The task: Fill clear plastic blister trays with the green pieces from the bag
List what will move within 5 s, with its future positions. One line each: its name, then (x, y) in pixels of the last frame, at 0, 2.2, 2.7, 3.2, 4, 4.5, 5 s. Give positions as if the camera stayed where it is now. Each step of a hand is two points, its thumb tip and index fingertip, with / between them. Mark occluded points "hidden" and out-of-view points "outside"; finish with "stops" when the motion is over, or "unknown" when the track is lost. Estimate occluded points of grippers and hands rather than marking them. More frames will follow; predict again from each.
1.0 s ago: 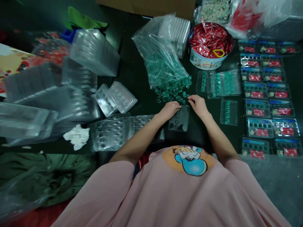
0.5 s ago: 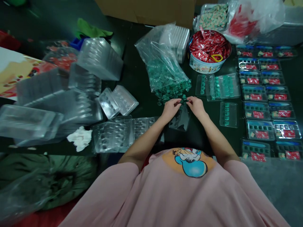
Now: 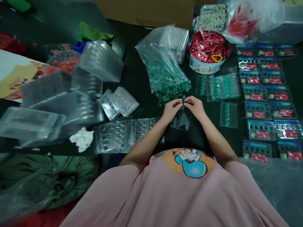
small green plastic piece: hidden hidden (185, 98) (184, 99) (183, 107) (184, 105) (184, 102)
right hand: (184, 104)/(185, 102) (180, 108)/(180, 105) (188, 101)/(185, 96) (185, 102)/(185, 99) (185, 109)/(183, 107) stops

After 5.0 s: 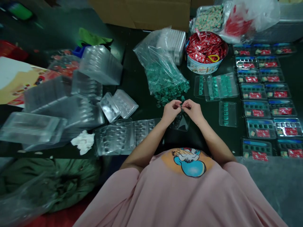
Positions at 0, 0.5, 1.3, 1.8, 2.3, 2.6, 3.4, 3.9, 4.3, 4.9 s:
small green plastic piece: (182, 103) (183, 105) (180, 107) (181, 111) hidden hidden hidden hidden hidden hidden
small green plastic piece: hidden hidden hidden hidden hidden hidden (183, 96) (183, 97) (184, 102) (181, 109)
left hand: (180, 109)/(182, 104) (180, 107)/(182, 102) (179, 108)/(178, 105) (180, 113)/(182, 112) (181, 113)/(184, 111) (182, 113)/(184, 111) (180, 103)/(179, 99) (183, 98)/(182, 94) (184, 104)/(183, 101) (181, 111)/(180, 106)
right hand: (183, 108)/(183, 107) (186, 105)/(187, 103) (183, 107)/(184, 107) (189, 107)/(189, 108) (188, 109)/(188, 109) (188, 109)/(187, 110) (185, 100)/(182, 94) (184, 100)/(185, 98) (184, 105)/(184, 103) (183, 112)/(182, 109)

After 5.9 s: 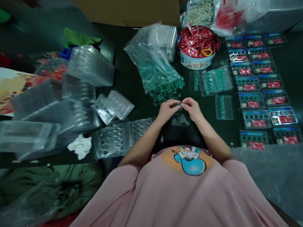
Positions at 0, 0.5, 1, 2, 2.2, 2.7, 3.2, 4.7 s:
clear plastic blister tray: (180, 115) (181, 113) (181, 113) (183, 110) stops
small green plastic piece: (180, 104) (182, 112) hidden hidden hidden hidden hidden hidden
small green plastic piece: hidden hidden hidden (181, 101) (181, 105) (181, 113) hidden hidden
left hand: (181, 108)/(181, 104) (179, 114)/(181, 111) (179, 115)/(181, 113) (179, 102)/(179, 98) (179, 106)/(179, 103) (179, 113)/(180, 110) (173, 105)/(176, 102) (177, 101)/(175, 101)
right hand: (181, 105)/(183, 103) (184, 110)/(185, 109) (186, 103)/(184, 102) (182, 102)/(182, 103) (183, 106)/(182, 104) (183, 115)/(179, 113) (183, 115)/(179, 114) (179, 107)/(178, 103)

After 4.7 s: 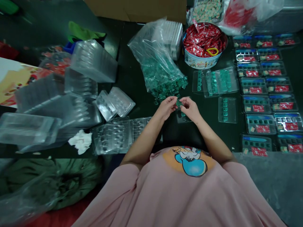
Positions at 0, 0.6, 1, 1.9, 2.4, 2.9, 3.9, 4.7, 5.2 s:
clear plastic blister tray: (185, 111) (185, 111) (185, 111) (185, 111) (185, 111) (184, 110) (184, 111) (201, 111) (214, 114)
small green plastic piece: (178, 103) (181, 112) (180, 106) (181, 110) (182, 112) (184, 118) hidden hidden hidden
left hand: (179, 101)/(177, 101) (166, 101)/(167, 100) (178, 106)/(180, 103) (180, 110)/(179, 109) (182, 111)/(182, 108) (181, 119)/(185, 118) (186, 124)/(186, 119) (186, 121)/(188, 116) (206, 125)/(208, 120)
right hand: (181, 107)/(180, 103) (180, 112)/(183, 112) (183, 107)/(185, 108) (181, 110)/(184, 106) (182, 110)/(186, 109) (187, 117)/(186, 119) (187, 103)/(184, 102) (215, 106)/(212, 102) (212, 103)/(208, 103)

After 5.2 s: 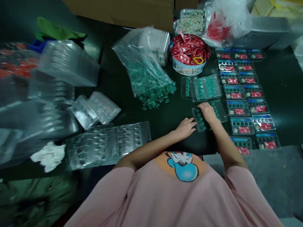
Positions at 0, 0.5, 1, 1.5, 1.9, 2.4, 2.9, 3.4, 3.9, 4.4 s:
clear plastic blister tray: (141, 136) (141, 136) (141, 136) (142, 139) (163, 131) stops
left hand: (195, 129)/(197, 124) (175, 123)/(177, 117) (157, 103)/(159, 99) (124, 114)/(127, 114) (152, 121)/(153, 118) (159, 109)/(159, 107) (165, 110)/(164, 107) (163, 111)/(163, 109) (161, 107)/(159, 107) (161, 108)/(159, 106)
right hand: (200, 108)/(196, 108) (211, 112)/(210, 109) (174, 106)/(170, 104) (150, 137)/(151, 136) (171, 129)/(173, 128) (163, 108)/(160, 108) (166, 108)/(164, 106) (173, 101)/(173, 104) (165, 108)/(165, 111) (164, 110)/(163, 112)

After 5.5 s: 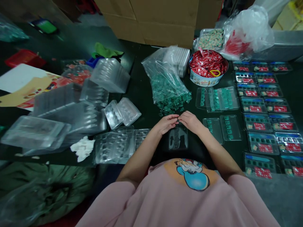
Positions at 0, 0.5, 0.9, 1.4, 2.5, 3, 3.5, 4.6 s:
clear plastic blister tray: (178, 138) (178, 138) (178, 138) (178, 138) (179, 136) (180, 135) (184, 128) (184, 128)
left hand: (178, 120)/(178, 116) (181, 117)/(179, 117) (178, 117)/(179, 117) (179, 118)/(180, 118) (177, 128)/(179, 126) (179, 127)/(181, 126) (182, 118)/(183, 113) (181, 117)/(178, 114)
right hand: (179, 120)/(177, 122) (184, 115)/(182, 117) (184, 116)/(182, 118) (183, 117)/(182, 116) (189, 116)/(189, 118) (187, 111)/(186, 108) (184, 110)/(184, 109) (182, 118)/(184, 118)

